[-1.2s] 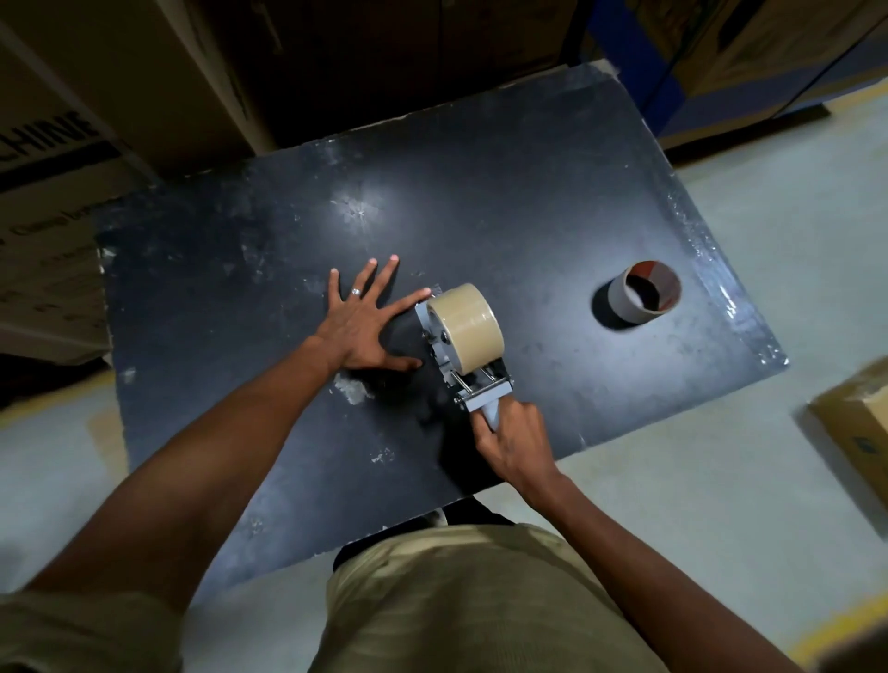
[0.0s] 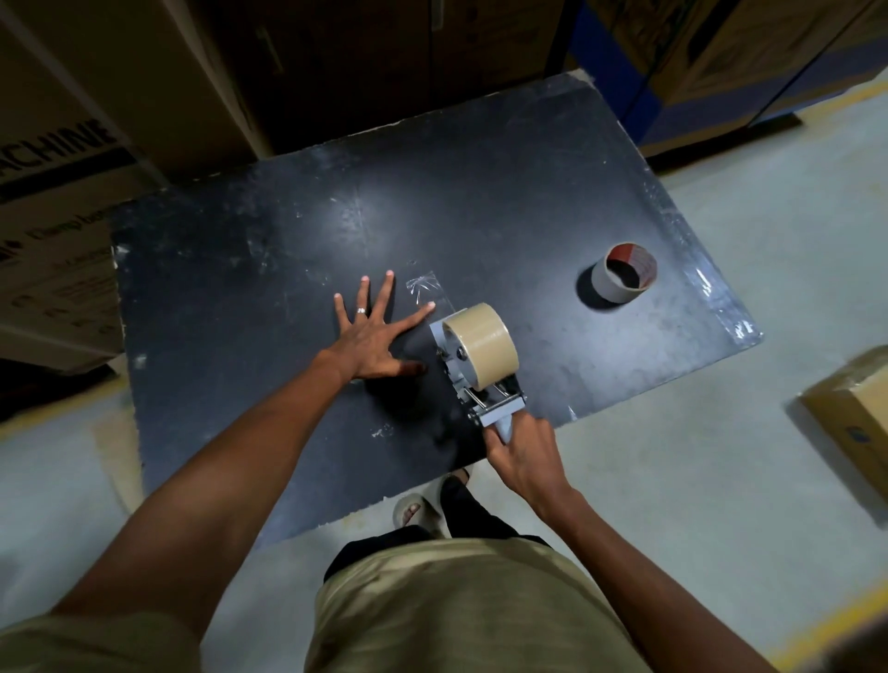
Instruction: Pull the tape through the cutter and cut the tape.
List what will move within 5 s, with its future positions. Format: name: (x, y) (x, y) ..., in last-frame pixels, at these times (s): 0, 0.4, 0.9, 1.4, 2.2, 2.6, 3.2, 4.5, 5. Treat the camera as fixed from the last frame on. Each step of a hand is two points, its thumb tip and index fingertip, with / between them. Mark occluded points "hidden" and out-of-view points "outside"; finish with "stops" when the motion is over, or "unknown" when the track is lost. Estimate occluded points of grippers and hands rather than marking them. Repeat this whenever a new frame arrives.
tape dispenser gun with tan tape roll: (480, 370) (482, 371) (481, 370) (501, 408) (514, 438) (515, 443) (534, 488) (553, 516) (555, 466)
left hand: (427, 373)/(428, 303) (448, 431)/(438, 347) (453, 448)/(438, 349) (456, 453)/(441, 349) (452, 424)/(462, 386) (452, 422)/(465, 389) (468, 435)/(478, 400) (469, 436)/(479, 400) (444, 434)/(449, 392)
right hand: (488, 428)/(505, 438) (487, 430)/(493, 442) (487, 430)/(492, 436) (507, 469)/(507, 472) (511, 497)/(509, 503) (512, 502)/(518, 513) (538, 553)/(538, 563) (550, 592)/(555, 604) (550, 544)/(551, 552)

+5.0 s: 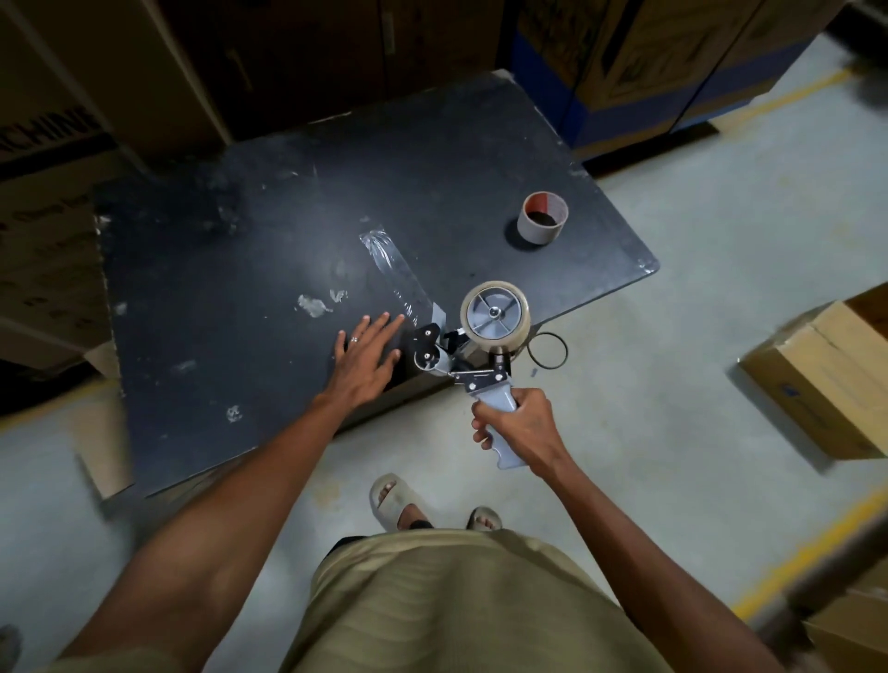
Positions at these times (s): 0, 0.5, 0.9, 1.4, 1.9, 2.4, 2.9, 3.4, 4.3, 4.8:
tape dispenser gun with tan tape roll: (480, 350) (449, 293) (432, 268) (443, 231) (451, 194) (448, 205) (447, 211) (445, 202) (435, 190) (425, 150)
left hand: (394, 350)/(397, 315) (390, 306)/(380, 274) (369, 279)/(363, 258) (378, 238)/(363, 223) (388, 198)/(387, 195) (383, 211)/(379, 211) (380, 229)/(378, 223) (388, 210)/(388, 198) (369, 174)/(367, 182) (339, 192)/(346, 190)
right hand: (479, 415)/(481, 420) (441, 342)/(443, 350) (423, 315)/(423, 322) (439, 271)/(440, 279) (461, 221)/(461, 230) (462, 230)/(463, 233) (469, 242)/(469, 243) (480, 230)/(482, 235) (465, 213)/(468, 225) (432, 184)/(434, 186)

